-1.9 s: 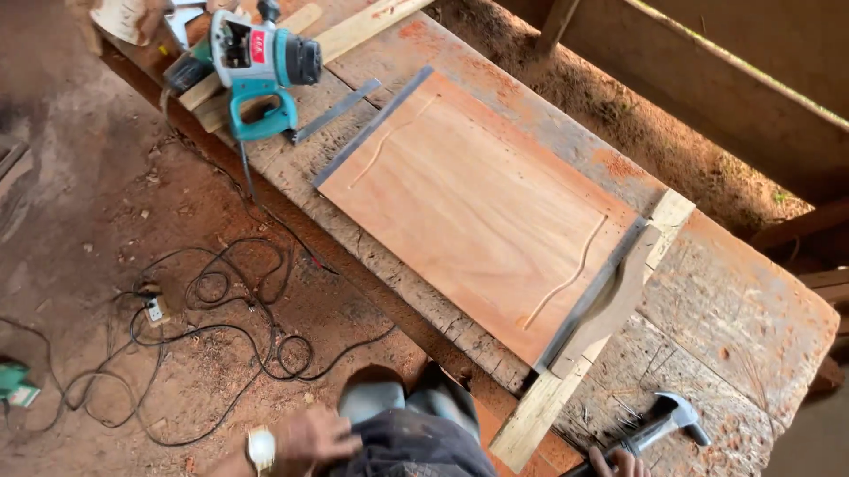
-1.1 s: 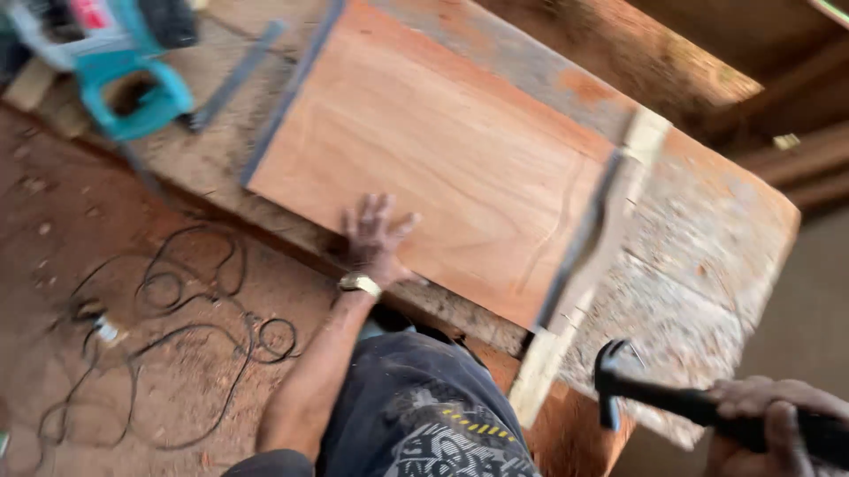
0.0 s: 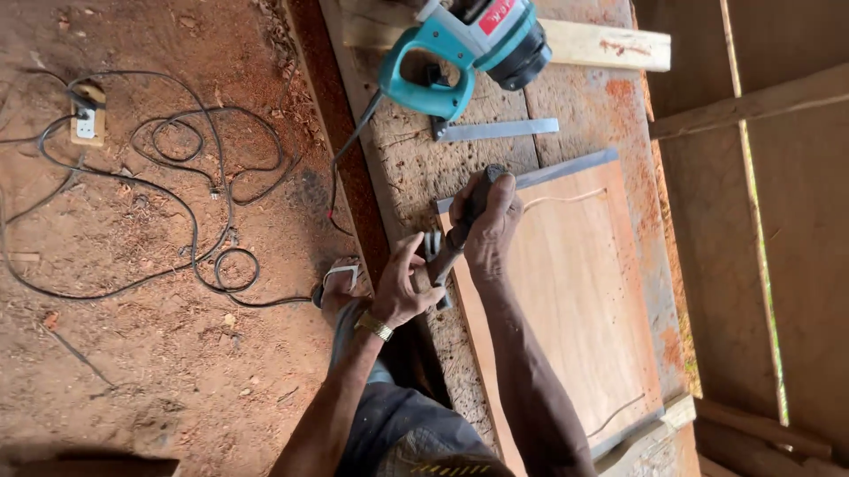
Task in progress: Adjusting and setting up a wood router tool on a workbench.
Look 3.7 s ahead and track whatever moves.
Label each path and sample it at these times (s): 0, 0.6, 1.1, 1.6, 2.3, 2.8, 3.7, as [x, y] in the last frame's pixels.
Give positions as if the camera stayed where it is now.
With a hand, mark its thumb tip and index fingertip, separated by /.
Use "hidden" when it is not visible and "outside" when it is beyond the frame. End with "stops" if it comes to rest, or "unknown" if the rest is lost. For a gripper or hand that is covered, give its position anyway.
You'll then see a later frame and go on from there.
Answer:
claw hammer with black handle: [454, 242] [454, 280] [464, 258] [464, 263] outside outside outside
left hand: [437, 289]/[417, 232] [436, 274]/[432, 220] [445, 284]/[430, 219] [447, 287]/[439, 243] [493, 406]/[494, 399] [490, 459]/[490, 466] [526, 437]/[505, 430]
right hand: [517, 181]/[470, 196] [500, 306]/[478, 321] [521, 206]/[498, 230] [512, 272]/[501, 292] outside outside outside

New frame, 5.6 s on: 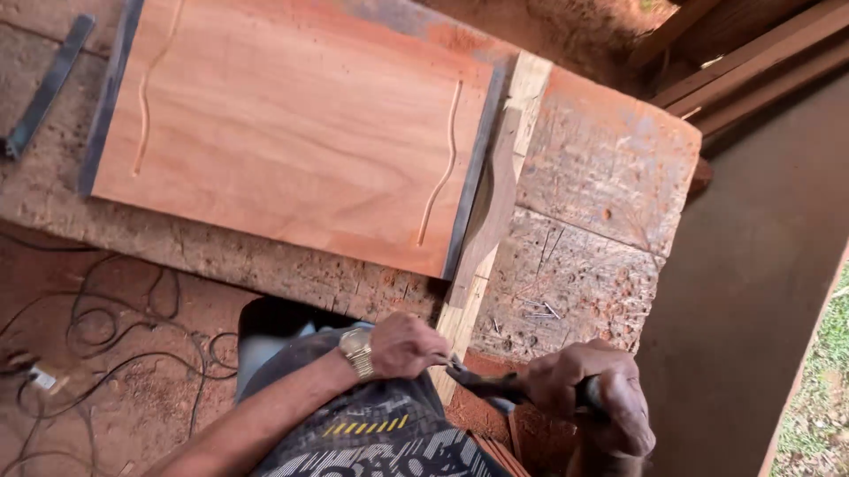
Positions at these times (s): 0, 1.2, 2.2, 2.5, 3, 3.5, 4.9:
claw hammer with black handle: [515, 388] hidden [576, 295] stops
grooved wooden panel with dark ends: [299, 126] [330, 158] [312, 208] [304, 206] [306, 172] [302, 177] [334, 190]
left hand: [437, 362]/[429, 362] [225, 295]/[240, 299] [143, 218]/[99, 221] [135, 231]/[98, 225] [121, 208]/[133, 225] [129, 218]/[137, 224] [181, 137]/[127, 129]
right hand: [581, 422]/[551, 454] [355, 111]/[391, 50] [364, 129]/[383, 91] [353, 129]/[378, 86] [343, 114]/[363, 77] [340, 119]/[365, 85] [371, 249]/[406, 233]

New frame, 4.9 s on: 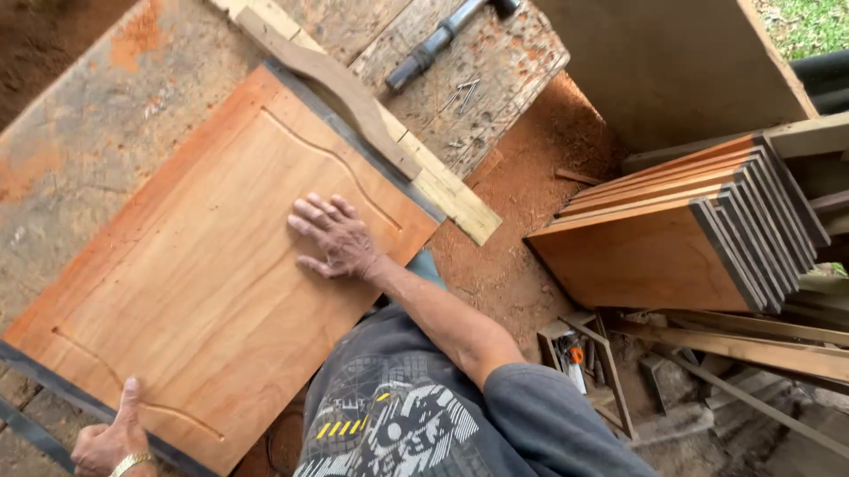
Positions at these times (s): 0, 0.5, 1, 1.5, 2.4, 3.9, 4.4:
claw hammer with black handle: [444, 33] [444, 33] [444, 33] [444, 33] [501, 1] [264, 89] [278, 76]
small metal nail: hidden hidden hidden hidden [298, 244] [223, 89] hidden
left hand: [141, 394]/[125, 436] [136, 393]/[129, 448] [226, 315]/[224, 322] [283, 254]/[274, 252] [297, 238]/[296, 234] [232, 89]/[201, 85] [271, 111]/[213, 80]
right hand: [301, 262]/[292, 217] [461, 234]/[470, 208] [450, 146]/[455, 129] [421, 24]/[449, 13] [476, 61]/[477, 39] [295, 115]/[274, 81] [301, 109]/[281, 72]

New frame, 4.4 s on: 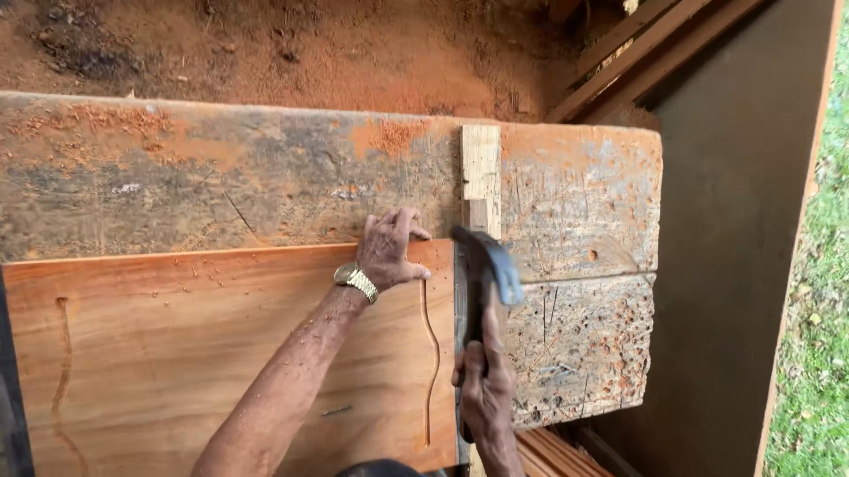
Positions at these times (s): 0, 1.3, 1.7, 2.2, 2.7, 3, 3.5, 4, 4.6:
claw hammer with black handle: [476, 305] [513, 378] [409, 420] [304, 369] [41, 248] outside outside outside [376, 327]
small metal nail: [336, 411] hidden hidden outside outside outside hidden hidden hidden
left hand: [427, 275]/[419, 217] [395, 323]/[385, 268] [330, 394]/[330, 381] [1, 197]/outside outside [12, 173]/outside [47, 201]/outside [46, 202]/outside [76, 234]/outside
right hand: [466, 343]/[482, 306] [495, 412]/[515, 377] [415, 450]/[436, 406] [312, 411]/[343, 368] [105, 303]/[108, 250] [72, 281]/[62, 229] [81, 269]/[68, 218] [92, 267]/[57, 220] [377, 361]/[420, 333]

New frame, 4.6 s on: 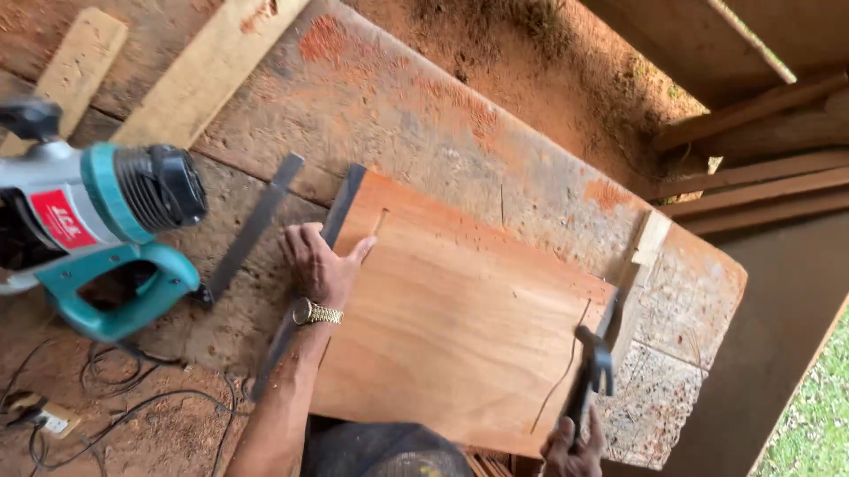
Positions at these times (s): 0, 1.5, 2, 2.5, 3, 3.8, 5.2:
claw hammer with black handle: [582, 395] outside outside outside outside outside hidden
teal and silver wood router: [80, 219] [80, 219] [80, 219] [80, 219] [118, 177] [172, 192] [140, 179]
left hand: [378, 239]/[330, 212] [345, 406]/[344, 436] [330, 415]/[323, 441] [119, 396]/[115, 403] outside outside outside
right hand: [559, 417]/[591, 406] outside/[474, 454] outside/[449, 448] [343, 436]/[370, 406] outside outside outside

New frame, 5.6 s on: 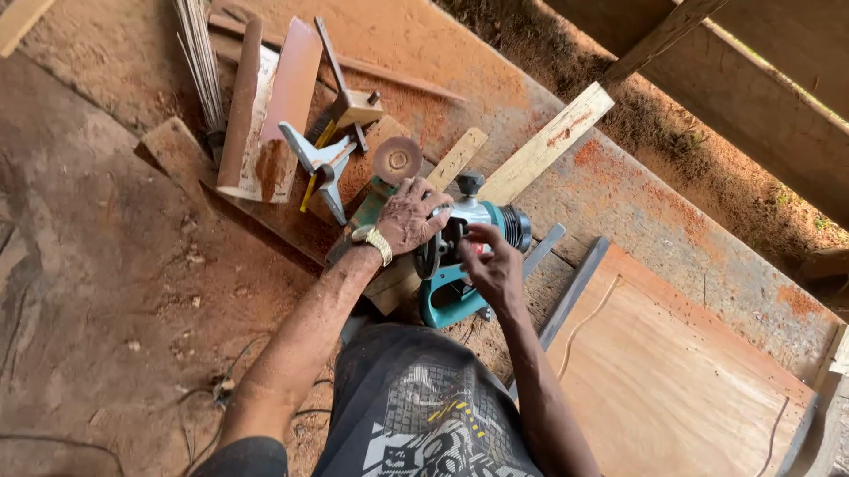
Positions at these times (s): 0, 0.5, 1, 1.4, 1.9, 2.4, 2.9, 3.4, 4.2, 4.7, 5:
teal and silver wood router: [467, 241] [467, 248] [471, 246] [472, 246] [474, 246] [469, 244] [470, 247] [467, 249] [468, 249] [464, 252] [462, 258]
left hand: [447, 217]/[447, 200] [457, 226]/[457, 211] [459, 225]/[458, 211] [457, 225]/[458, 212] [451, 223]/[454, 210] [449, 221]/[451, 209] [449, 224]/[452, 210] [448, 224]/[450, 210] [448, 227]/[449, 211] [442, 223]/[437, 199] [311, 163]/[278, 167]
right hand: [461, 248]/[457, 247] [463, 250]/[464, 245] [467, 240]/[477, 248] [469, 244]/[483, 252] [460, 250]/[467, 265] [460, 254]/[470, 265] [461, 251]/[467, 261] [460, 254]/[471, 258] [459, 253]/[473, 262] [464, 272]/[477, 273] [507, 300]/[511, 306]

